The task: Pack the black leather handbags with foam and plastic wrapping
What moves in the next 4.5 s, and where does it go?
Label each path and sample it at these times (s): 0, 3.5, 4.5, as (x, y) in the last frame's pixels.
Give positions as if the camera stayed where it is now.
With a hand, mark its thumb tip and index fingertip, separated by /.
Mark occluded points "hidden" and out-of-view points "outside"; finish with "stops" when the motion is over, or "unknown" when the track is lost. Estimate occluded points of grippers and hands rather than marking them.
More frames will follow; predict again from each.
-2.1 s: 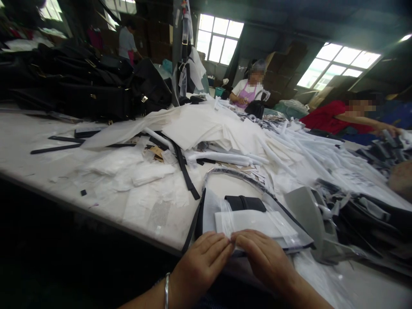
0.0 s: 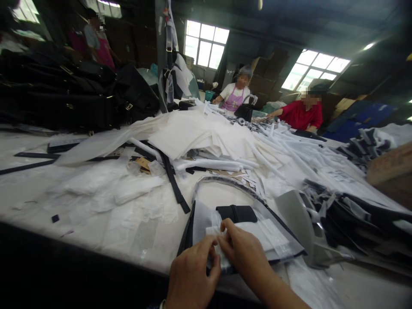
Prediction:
right hand: (222, 236)/(222, 234) outside (226, 250)/(228, 248)

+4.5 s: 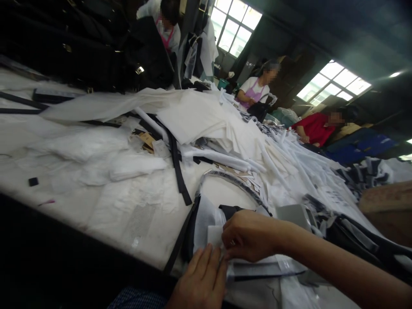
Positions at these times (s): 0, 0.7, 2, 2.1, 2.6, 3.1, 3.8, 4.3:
black handbag with wrapped handle: (238, 249) (238, 249) (238, 249) (238, 249) (238, 249) (238, 249) (238, 249) (241, 239)
strip of clear tape: (222, 247) (212, 237) (219, 233) (219, 232) (216, 230) (215, 229) (214, 229) (229, 241)
left hand: (224, 281)/(226, 259) (219, 272)/(224, 260) (216, 273)/(225, 257) (215, 273)/(224, 259) (218, 275)/(226, 261) (217, 271)/(224, 258) (211, 270)/(223, 256) (221, 272)/(231, 249)
right hand: (231, 259)/(233, 256) (214, 247)/(222, 238) (220, 252)/(211, 214) (219, 251)/(210, 213) (220, 241)/(213, 211) (216, 226)/(213, 210) (215, 227)/(213, 208) (269, 243)/(257, 229)

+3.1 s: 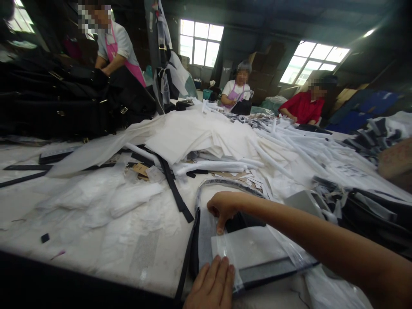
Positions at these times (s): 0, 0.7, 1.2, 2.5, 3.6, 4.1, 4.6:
black handbag with wrapped handle: (245, 243) (245, 243) (246, 245) (286, 239) (262, 249) stops
small clear plastic sleeve: hidden hidden hidden hidden (161, 196) outside outside
strip of clear tape: (221, 240) (220, 240) (230, 250) hidden hidden hidden hidden
left hand: (226, 285)/(232, 269) (222, 285)/(232, 268) (226, 284)/(232, 258) outside/(310, 256) (169, 193)/(166, 189) outside outside
right hand: (220, 237)/(216, 220) (219, 238)/(215, 219) (269, 242)/(258, 229) (279, 264)/(278, 239) unknown

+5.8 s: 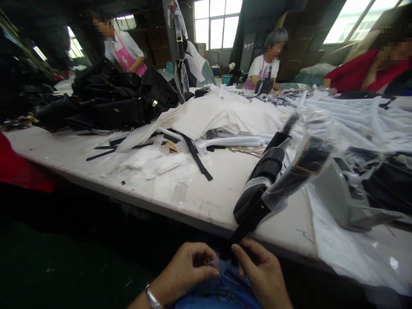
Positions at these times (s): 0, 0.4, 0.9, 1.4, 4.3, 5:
small clear plastic sleeve: (214, 270) (219, 267) (238, 238) (240, 233) hidden hidden
left hand: (219, 275)/(218, 265) (228, 259)/(228, 253) (243, 224)/(245, 223) (247, 214)/(247, 208) unknown
right hand: (231, 245)/(231, 246) (238, 246)/(236, 240) (248, 240)/(244, 231) (251, 225)/(245, 224) (408, 199)/(388, 196) (394, 229)/(384, 228)

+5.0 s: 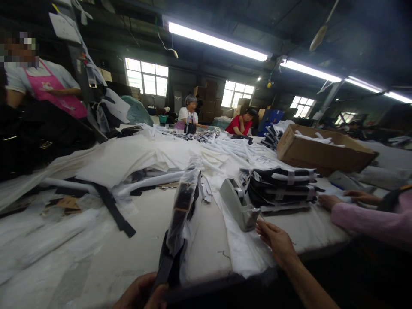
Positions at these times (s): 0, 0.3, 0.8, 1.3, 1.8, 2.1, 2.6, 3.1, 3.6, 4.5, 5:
black handbag with wrapped handle: hidden (179, 232) (180, 222) (178, 222) (179, 221) (178, 227) (176, 224) (171, 213) (167, 214) (170, 233) (176, 216)
small clear plastic sleeve: hidden (162, 277) (162, 280) (161, 283) (163, 281) (165, 280) (162, 285) (161, 287) (165, 281) (171, 271) hidden
short piece of clear tape: (257, 217) (252, 242) (166, 276) (168, 286) (170, 278) (171, 273) (174, 286) hidden hidden hidden hidden
right hand: (258, 222)/(257, 223) (250, 251)/(249, 248) (164, 280)/(166, 292) (170, 282)/(165, 287) (169, 278)/(168, 283) (170, 275)/(167, 281) (185, 296)/(176, 293) (154, 277)/(154, 277) (150, 283)/(155, 298) (182, 153)/(174, 169) (185, 127)/(184, 137)

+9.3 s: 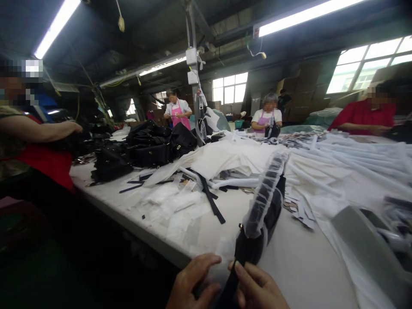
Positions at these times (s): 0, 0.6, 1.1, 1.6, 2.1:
small clear plastic sleeve: (220, 268) (222, 266) outside outside (212, 306)
left hand: (217, 285)/(218, 260) (229, 247)/(231, 249) (210, 295)/(205, 299) outside (222, 288)/(222, 287)

